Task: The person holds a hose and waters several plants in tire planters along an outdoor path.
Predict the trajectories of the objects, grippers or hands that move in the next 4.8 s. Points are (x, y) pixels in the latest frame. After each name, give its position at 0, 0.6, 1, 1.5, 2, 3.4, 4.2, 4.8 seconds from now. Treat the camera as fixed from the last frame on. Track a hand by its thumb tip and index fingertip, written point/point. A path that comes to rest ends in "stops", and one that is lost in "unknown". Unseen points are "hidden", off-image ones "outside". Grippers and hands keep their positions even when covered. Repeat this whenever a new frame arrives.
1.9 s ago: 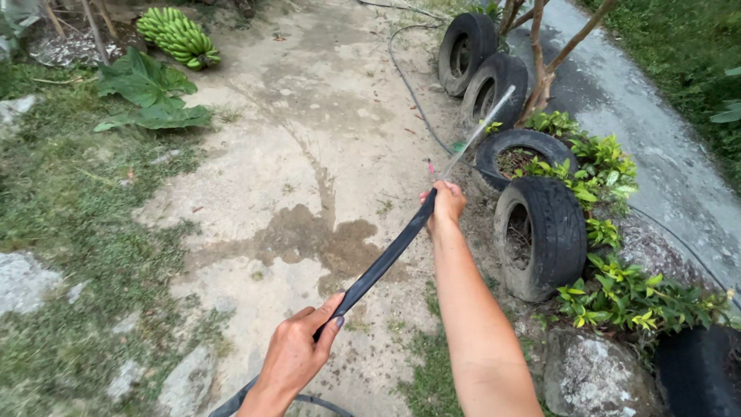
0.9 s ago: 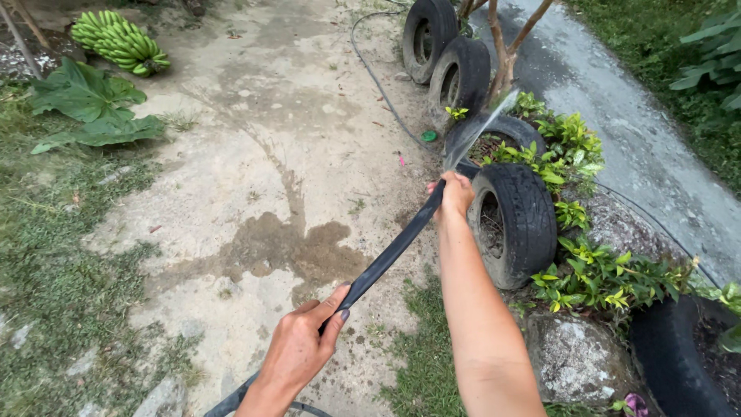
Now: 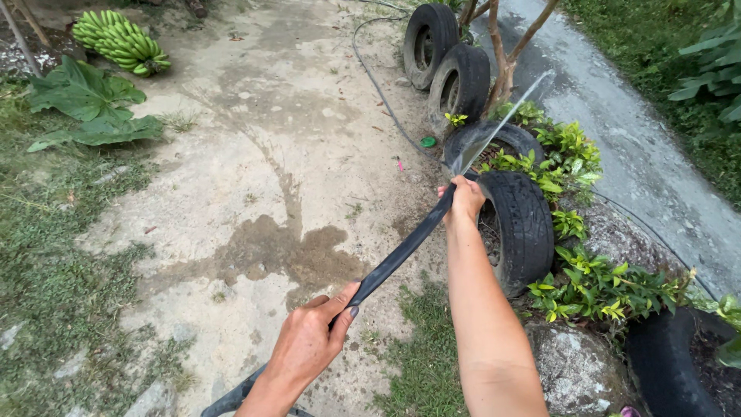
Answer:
black garden hose: (402, 251) (392, 252) (317, 243) (117, 293) outside outside outside outside
left hand: (351, 312)/(355, 282) (346, 317)/(347, 289) (268, 336)/(261, 306) outside/(59, 415) outside outside outside outside
right hand: (456, 178)/(457, 178) (445, 176)/(447, 176) (361, 146)/(364, 145) (138, 157)/(144, 141) outside outside outside outside

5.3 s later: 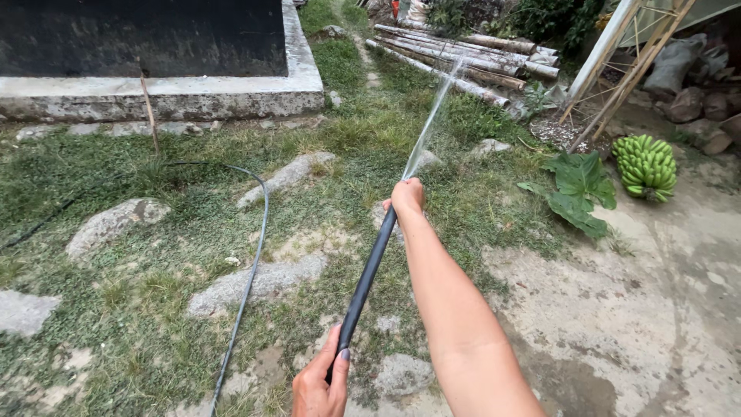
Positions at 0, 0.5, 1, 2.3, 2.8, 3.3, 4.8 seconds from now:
black garden hose: (366, 278) (375, 281) (387, 279) (439, 243) (557, 361) outside outside
left hand: (343, 354)/(334, 321) (351, 354)/(342, 325) (361, 350)/(354, 320) (383, 276)/(387, 259) (460, 336)/(480, 321) outside outside
right hand: (405, 183)/(400, 184) (414, 188)/(410, 189) (431, 188)/(427, 190) (530, 191)/(525, 193) outside outside unknown

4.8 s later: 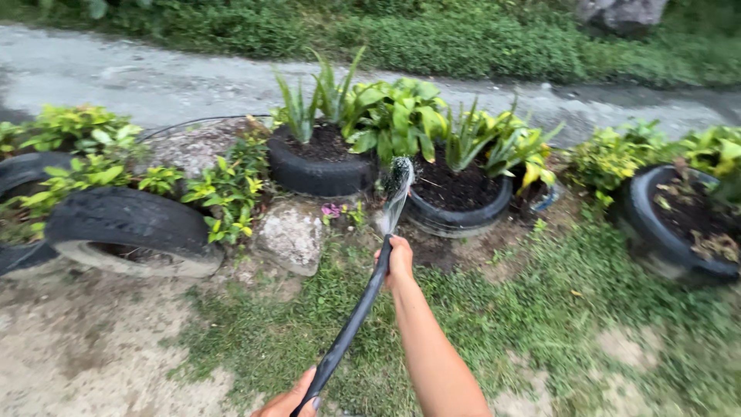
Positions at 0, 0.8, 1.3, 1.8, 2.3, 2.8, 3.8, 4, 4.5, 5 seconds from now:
black garden hose: (362, 308) (415, 320) (429, 293) (433, 261) (410, 254) (403, 246) (417, 238) (421, 238) (431, 244) (434, 258)
left hand: (309, 403)/(311, 371) (376, 415)/(376, 366) (400, 367)/(408, 325) (416, 327)/(417, 295) (391, 319)/(392, 284) (380, 313)/(380, 277) (389, 308)/(391, 273) (398, 302)/(398, 272) (411, 313)/(409, 281) (416, 326)/(413, 292)
right hand: (393, 239)/(389, 235) (445, 245)/(438, 241) (448, 231)/(440, 231) (444, 208)/(437, 213) (422, 203)/(415, 210) (420, 188)/(415, 189) (440, 178)/(433, 177) (441, 177)/(436, 175) (443, 178)/(440, 176) (445, 185)/(444, 185)

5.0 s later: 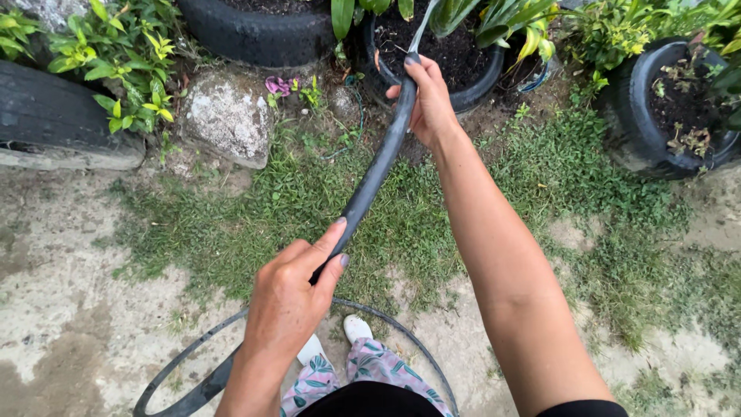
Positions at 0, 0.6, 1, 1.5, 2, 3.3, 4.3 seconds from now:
black garden hose: (381, 166) (385, 161) (379, 164) (380, 157) (383, 142) (384, 128) (395, 136)
left hand: (342, 261)/(340, 219) (344, 257)/(345, 216) (343, 247)/(344, 206) (346, 236)/(349, 194) (346, 224)/(349, 184) (343, 215)/(346, 173) (350, 221)/(355, 181)
right hand: (410, 60)/(409, 58) (415, 69)/(416, 61) (408, 77)/(409, 71) (404, 73)/(403, 70) (407, 58)/(406, 56) (415, 39)/(414, 38) (427, 55)/(425, 56)

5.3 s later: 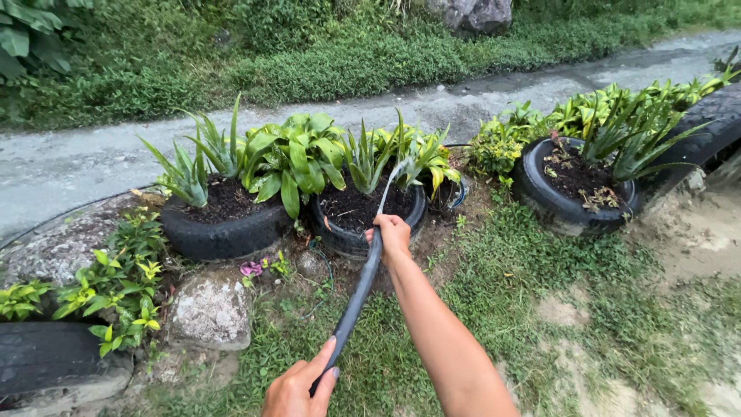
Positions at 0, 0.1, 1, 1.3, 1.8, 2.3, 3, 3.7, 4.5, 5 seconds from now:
black garden hose: (364, 285) (363, 284) (366, 288) (363, 287) (356, 288) (347, 295) (332, 299) (327, 301) (304, 329) (301, 333)
left hand: (332, 375)/(331, 336) (331, 375)/(331, 336) (335, 377)/(334, 338) (334, 380)/(332, 338) (327, 385)/(323, 340) (320, 392)/(315, 347) (307, 400)/(301, 354) (303, 409)/(297, 361) outside/(272, 388) outside/(269, 392)
right hand: (377, 217)/(377, 219) (378, 217)/(378, 218) (380, 220)/(380, 221) (376, 219)/(376, 222) (369, 220)/(369, 221) (356, 228)/(357, 228) (341, 231)/(342, 231) (333, 237)/(333, 235) (311, 258)/(311, 258) (307, 266)/(308, 267)

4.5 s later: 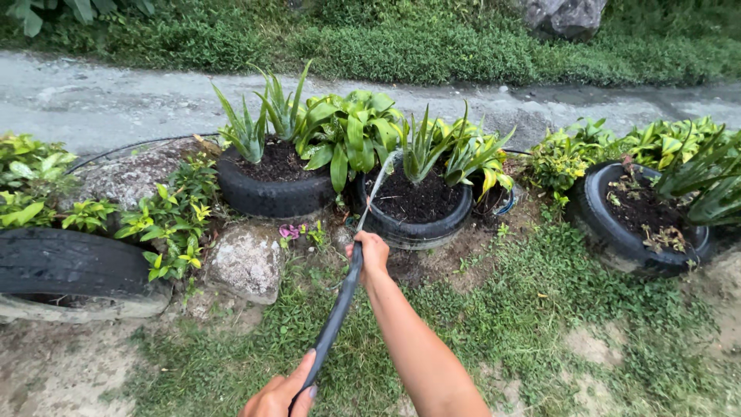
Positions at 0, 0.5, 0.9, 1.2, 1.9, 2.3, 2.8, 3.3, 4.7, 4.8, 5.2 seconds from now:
black garden hose: (343, 301) (339, 305) (339, 304) (340, 305) (345, 306) (354, 304) (356, 307) (365, 300) (387, 294) stops
left hand: (307, 394)/(308, 349) (303, 398)/(305, 352) (301, 398)/(303, 351) (303, 397)/(305, 350) (306, 399)/(310, 353) (316, 396)/(319, 351) (323, 394)/(325, 350) (330, 389)/(334, 346) (354, 378)/(357, 336) stops
right hand: (357, 236)/(357, 236) (353, 242)/(352, 244) (354, 242)/(354, 242) (356, 242)/(356, 244) (361, 244)/(361, 244) (370, 244)/(370, 244) (371, 245)/(370, 246) (378, 239)/(378, 241) (402, 231)/(401, 231) stops

